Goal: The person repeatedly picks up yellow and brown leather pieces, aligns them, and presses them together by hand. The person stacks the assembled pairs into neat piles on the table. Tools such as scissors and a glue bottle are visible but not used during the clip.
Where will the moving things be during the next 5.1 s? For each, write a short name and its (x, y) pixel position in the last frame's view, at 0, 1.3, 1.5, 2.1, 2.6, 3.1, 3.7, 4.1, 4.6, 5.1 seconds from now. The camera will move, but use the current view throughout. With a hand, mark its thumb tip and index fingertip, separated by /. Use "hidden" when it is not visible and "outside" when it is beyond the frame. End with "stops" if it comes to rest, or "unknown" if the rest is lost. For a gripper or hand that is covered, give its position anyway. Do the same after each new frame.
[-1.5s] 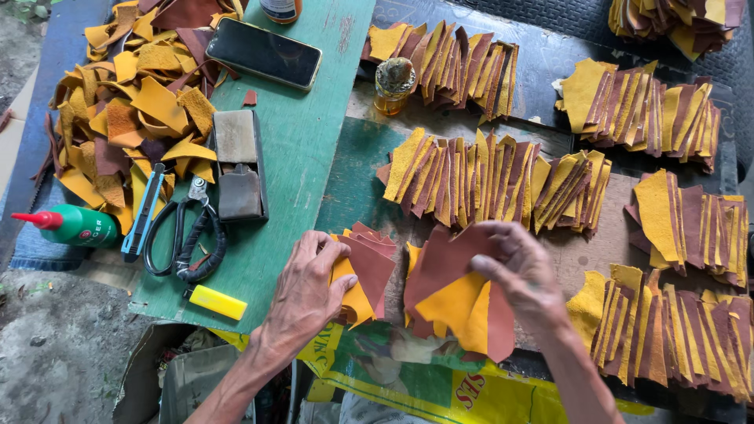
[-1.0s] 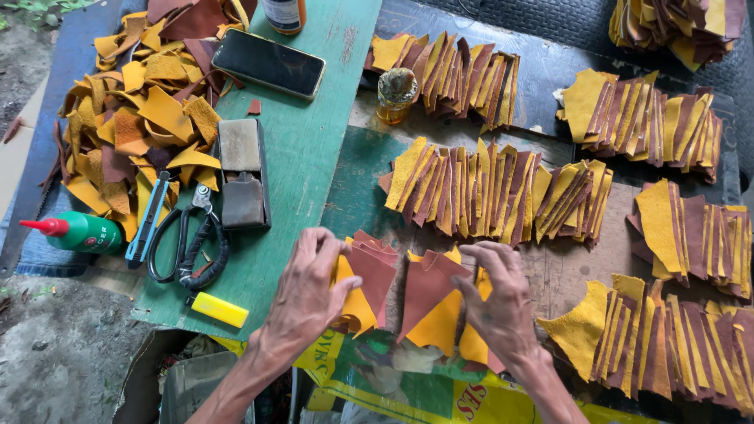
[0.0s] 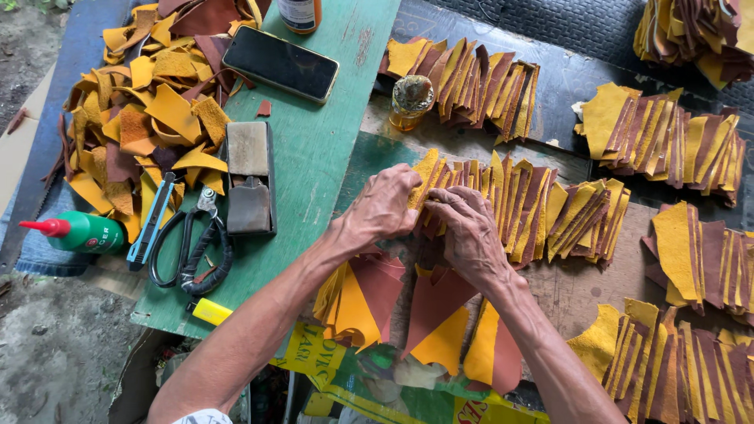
narrow yellow leather piece: (422, 180) (407, 247) (430, 220) (467, 284) (479, 287) (425, 263) (449, 266) (446, 261) (448, 261) (456, 269)
pointed brown leather piece: hidden (396, 224) (431, 247) (443, 323) (450, 326) (510, 270) (480, 268) (471, 277) (470, 278) (485, 258)
left hand: (411, 204)/(415, 187) (380, 223)/(374, 180) (428, 251)/(432, 226) (458, 294)/(456, 292) (467, 298)/(470, 298) (431, 262)/(424, 215) (434, 296)/(453, 238) (435, 287)/(451, 231) (435, 287)/(451, 230) (450, 300)/(458, 244)
right hand: (450, 225)/(429, 203) (465, 213)/(461, 202) (441, 274)/(442, 223) (461, 314)/(465, 299) (468, 310)/(476, 295) (508, 292)/(511, 274) (488, 285)/(482, 269) (481, 295)/(476, 280) (479, 294)/(474, 282) (492, 275)/(487, 262)

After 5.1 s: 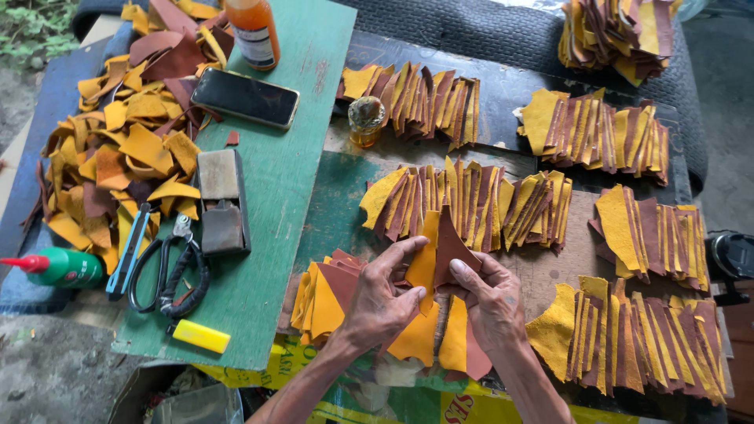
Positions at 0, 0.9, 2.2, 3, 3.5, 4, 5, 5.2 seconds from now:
narrow yellow leather piece: (424, 259) (455, 251) (452, 246) (446, 239) (446, 241) (442, 239) (440, 246) (436, 247)
pointed brown leather piece: (452, 251) (480, 270) (469, 266) (467, 261) (466, 265) (463, 261) (457, 274) (458, 268)
left hand: (422, 290)/(424, 238) (444, 274)/(446, 242) (422, 284)/(452, 237) (425, 285)/(441, 231) (421, 283)/(442, 232) (428, 282)/(436, 231) (425, 281)/(433, 244) (428, 277)/(430, 245)
right hand: (460, 265)/(455, 255) (482, 285)/(475, 275) (459, 287)/(469, 262) (445, 288)/(461, 259) (443, 289)/(458, 257) (442, 289)/(459, 258) (438, 292)/(451, 258) (439, 291)/(451, 261)

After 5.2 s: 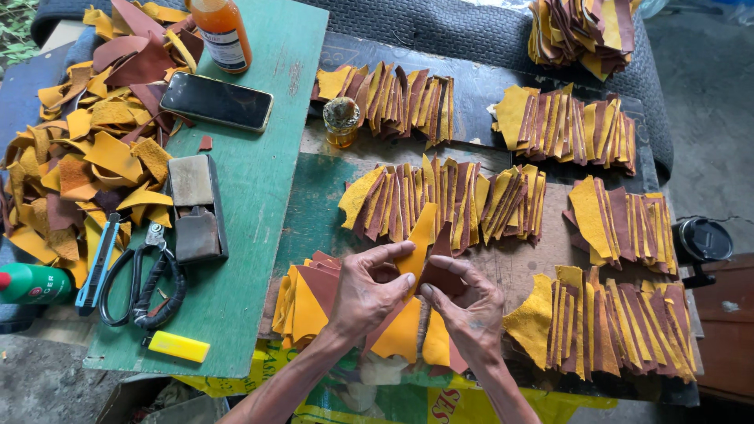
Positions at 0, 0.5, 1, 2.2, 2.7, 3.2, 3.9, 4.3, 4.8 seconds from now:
narrow yellow leather piece: (418, 247) (423, 249) (414, 267) (417, 285) (412, 297) (412, 296) (407, 298) (403, 302) (402, 305)
pointed brown leather piece: (441, 266) (442, 272) (435, 282) (433, 306) (433, 310) (430, 309) (425, 312) (422, 315) (421, 323)
left hand: (411, 277)/(412, 245) (415, 283)/(417, 249) (416, 281)/(417, 256) (421, 286)/(424, 268) (418, 276)/(413, 257) (414, 281)/(426, 259) (413, 283)/(417, 261) (411, 283)/(417, 261) (414, 280)/(413, 253)
right hand: (424, 290)/(434, 260) (425, 291)/(433, 260) (429, 293)/(435, 264) (432, 298)/(435, 277) (433, 295)/(438, 273) (432, 288)/(437, 270) (429, 294)/(427, 270) (425, 292)/(426, 270) (431, 288)/(433, 271)

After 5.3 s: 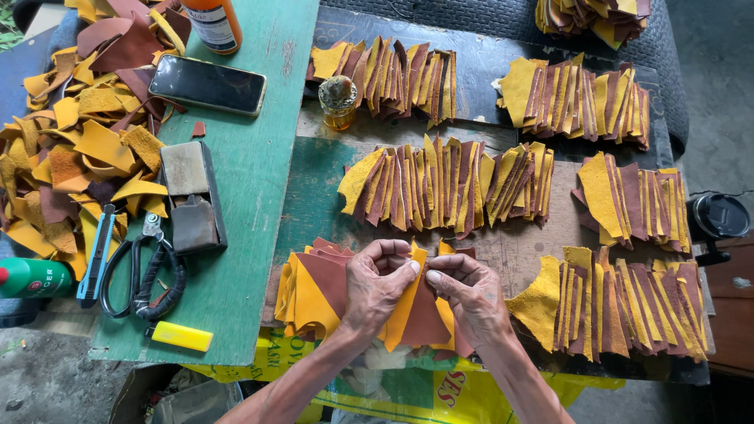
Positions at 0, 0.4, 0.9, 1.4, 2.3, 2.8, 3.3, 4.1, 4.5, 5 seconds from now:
narrow yellow leather piece: (404, 298) (405, 298) (405, 298) (409, 298) (412, 295) (407, 300) (410, 280) (397, 290) (353, 291) (287, 303)
pointed brown leather piece: (424, 317) (424, 318) (422, 318) (430, 313) (431, 309) (428, 317) (429, 295) (421, 303) (386, 301) (321, 314)
left hand: (416, 264)/(409, 248) (417, 265)/(411, 253) (418, 267)/(412, 255) (421, 269)/(415, 250) (417, 268)/(410, 248) (418, 276)/(410, 260) (415, 265)/(404, 245) (405, 279)/(395, 251) (384, 288)/(371, 273) (314, 289)/(313, 267)
right hand: (435, 277)/(436, 263) (434, 277)/(434, 264) (434, 279)/(434, 269) (433, 278)/(440, 250) (430, 278)/(443, 242) (427, 285)/(442, 248) (429, 276)/(441, 242) (424, 285)/(434, 246) (391, 285)/(411, 257) (365, 305)/(359, 284)

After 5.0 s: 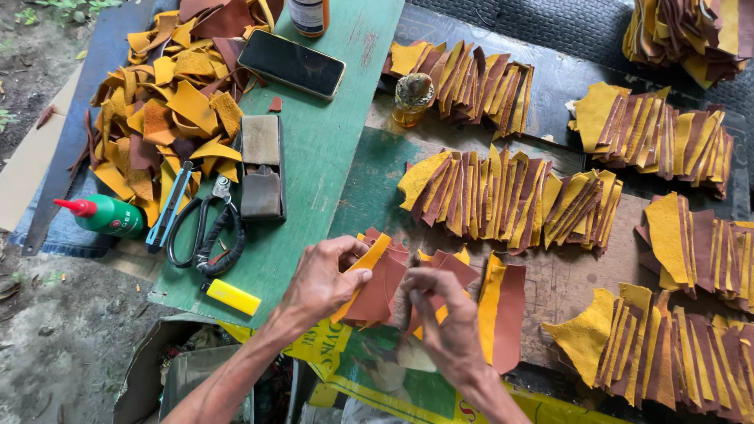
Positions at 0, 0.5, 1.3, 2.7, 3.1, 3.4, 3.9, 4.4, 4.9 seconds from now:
notched yellow leather piece: (419, 179) (419, 179) (428, 186) (459, 195) (462, 227) (454, 246) (466, 258) (456, 240) (460, 246)
broad brown leather piece: hidden hidden hidden (451, 232) (461, 268) (493, 256) (499, 244) (491, 249) (494, 249)
left hand: (366, 271)/(366, 250) (393, 221)/(390, 188) (412, 171)/(411, 165) (443, 220)/(448, 205) (450, 226)/(454, 229) (453, 237)/(441, 205) (480, 258)/(473, 237) (456, 244)/(459, 226) (456, 270)/(464, 225)
right hand: (413, 295)/(411, 273) (462, 228)/(454, 217) (439, 195)/(431, 181) (459, 249)/(479, 212) (470, 262)/(474, 241) (494, 261)/(508, 240) (506, 259)/(518, 254) (479, 286)/(480, 253) (479, 283)/(491, 239)

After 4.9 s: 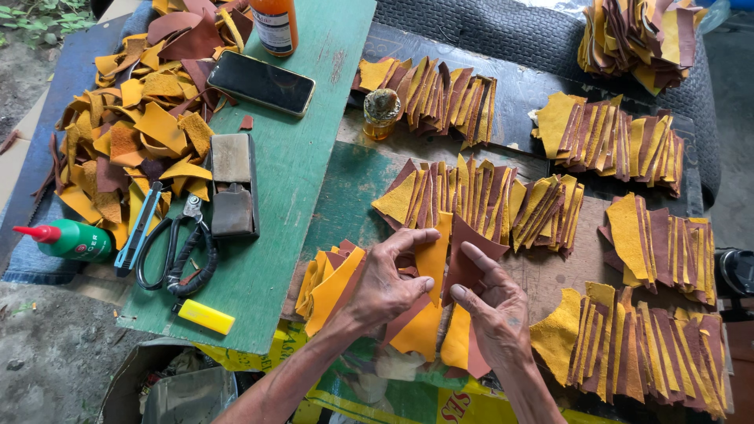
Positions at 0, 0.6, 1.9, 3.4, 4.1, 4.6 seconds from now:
left hand: (431, 279)/(437, 235) (429, 284)/(440, 229) (431, 288)/(435, 223) (428, 284)/(424, 225) (430, 280)/(425, 228) (429, 284)/(425, 232)
right hand: (455, 291)/(465, 247) (451, 292)/(464, 244) (446, 296)/(466, 242) (443, 300)/(465, 243) (446, 296)/(457, 255) (443, 299)/(453, 257)

